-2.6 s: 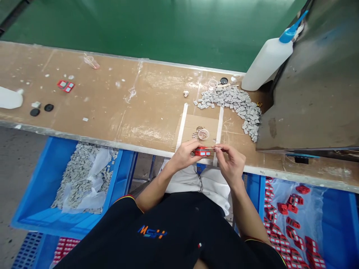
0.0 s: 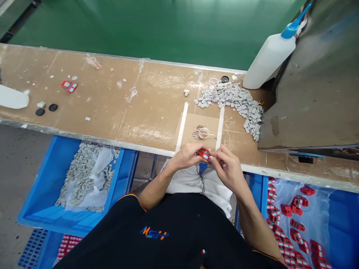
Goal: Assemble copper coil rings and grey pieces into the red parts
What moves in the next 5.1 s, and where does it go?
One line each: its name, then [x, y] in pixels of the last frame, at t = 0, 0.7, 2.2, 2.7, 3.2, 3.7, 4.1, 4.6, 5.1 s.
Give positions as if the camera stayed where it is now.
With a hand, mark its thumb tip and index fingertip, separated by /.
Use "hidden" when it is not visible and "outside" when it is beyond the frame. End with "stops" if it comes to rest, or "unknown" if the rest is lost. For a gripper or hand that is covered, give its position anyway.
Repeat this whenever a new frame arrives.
left hand: [205, 157]/[207, 154] [207, 159]/[206, 152] [207, 161]/[209, 150] [208, 163]/[209, 153] [207, 164]/[210, 155] [206, 164]/[211, 154] [208, 166]/[211, 154] [213, 159]/[214, 157] [210, 158]/[211, 157]
right hand: [210, 157]/[204, 157] [206, 156]/[209, 145] [209, 157]/[208, 153] [207, 158]/[208, 160] [205, 158]/[209, 163] [207, 161]/[209, 164] [218, 166]/[220, 171] outside outside

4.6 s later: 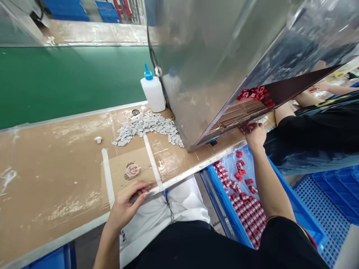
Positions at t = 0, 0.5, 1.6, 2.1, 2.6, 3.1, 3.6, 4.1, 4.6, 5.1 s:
red toy car shell: hidden hidden [139, 197] [139, 194] [145, 189] [145, 190] [145, 190] [142, 191] stops
thin wooden glue stick: [141, 169] [141, 169] [140, 167] [137, 167] [153, 179] [149, 182] [148, 183] [134, 170] stops
left hand: [148, 192]/[151, 188] [145, 193]/[148, 189] [133, 201]/[145, 190] [142, 197]/[144, 188] [147, 192]/[146, 187] [147, 192]/[146, 187] [147, 192]/[146, 187] [145, 194]/[145, 188] [143, 195]/[144, 189] [143, 196]/[145, 183]
right hand: [246, 126]/[246, 126] [220, 108]/[224, 107] [137, 170]/[136, 166] [135, 167]/[139, 166] [152, 179]/[154, 177] [147, 183]/[150, 183] [147, 183]/[149, 182] [129, 173]/[129, 171] [151, 130]/[148, 129] [154, 165]/[152, 166]

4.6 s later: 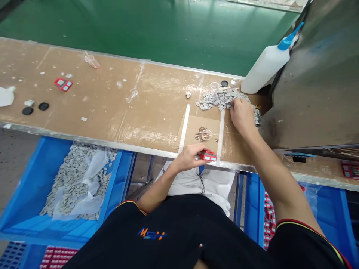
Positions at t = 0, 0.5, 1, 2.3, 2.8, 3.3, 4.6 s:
small grey plastic piece: hidden hidden [218, 157] [209, 156] hidden hidden hidden
right hand: [232, 107]/[229, 105] [233, 140]/[228, 141] [219, 156]/[214, 157] [212, 161]/[207, 159] [210, 159]/[211, 150] [208, 159]/[208, 151] [211, 160]/[212, 163]

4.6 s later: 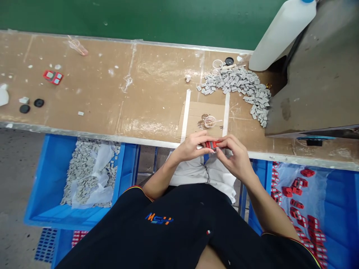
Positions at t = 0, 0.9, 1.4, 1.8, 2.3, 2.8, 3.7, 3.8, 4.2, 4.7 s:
red toy car shell: [210, 145] [306, 163] hidden hidden hidden hidden hidden hidden hidden hidden
red toy car shell: hidden hidden hidden hidden [228, 148] [210, 144] stops
thin wooden glue stick: [217, 121] [217, 121] [217, 121] [217, 121] [217, 121] [217, 122] [224, 139] [222, 140] [220, 141] [222, 123]
left hand: [216, 154]/[219, 142] [215, 150]/[217, 142] [220, 146]/[214, 141] [216, 147]/[215, 142] [219, 158]/[227, 141] [214, 150]/[216, 140] [212, 148]/[213, 142] stops
right hand: [216, 148]/[217, 151] [304, 167]/[302, 169] outside unknown

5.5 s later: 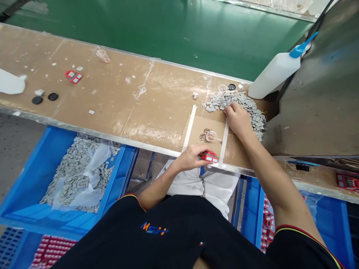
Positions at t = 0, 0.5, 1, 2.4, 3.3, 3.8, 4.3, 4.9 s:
red toy car shell: [210, 157] [211, 157] [211, 158] [215, 154] [211, 157] [215, 163] hidden hidden
small grey plastic piece: hidden [225, 149] [215, 155] hidden hidden hidden hidden hidden
left hand: [212, 163]/[213, 156] [210, 161]/[216, 148] [212, 163]/[212, 155] [211, 156]/[212, 154] [215, 165]/[218, 154] [215, 170]/[218, 157] [214, 160]/[213, 155] [215, 161]/[217, 159]
right hand: [223, 111]/[222, 115] [227, 147]/[224, 151] [217, 154]/[214, 158] [212, 158]/[213, 150] [217, 160]/[215, 160] [226, 170]/[223, 171] outside outside

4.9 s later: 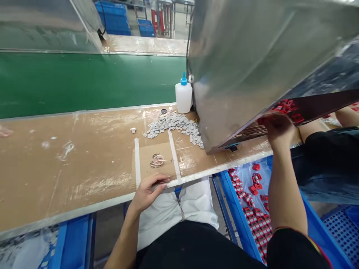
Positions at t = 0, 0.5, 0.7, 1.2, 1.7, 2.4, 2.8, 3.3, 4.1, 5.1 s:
red toy car shell: hidden [162, 186] [159, 184] [153, 181] [156, 179] [165, 178] [165, 178] [164, 178] stops
thin wooden glue stick: [165, 161] [165, 161] [165, 161] [164, 160] [163, 158] [173, 170] [170, 172] [166, 158] stops
left hand: [166, 183]/[169, 179] [166, 193]/[170, 179] [163, 194]/[165, 179] [150, 180]/[153, 174] [158, 189]/[159, 171] [166, 183]/[167, 174] [166, 182]/[168, 175] [165, 184]/[167, 175] [164, 185]/[166, 177] [163, 185]/[167, 174]
right hand: [262, 121]/[266, 124] [163, 179]/[163, 184] [161, 178]/[167, 192] [163, 164]/[162, 162] [160, 158]/[160, 160] [175, 170]/[176, 169] [171, 172]/[172, 172] [167, 158]/[168, 159] [191, 149]/[190, 151] [177, 161]/[177, 162]

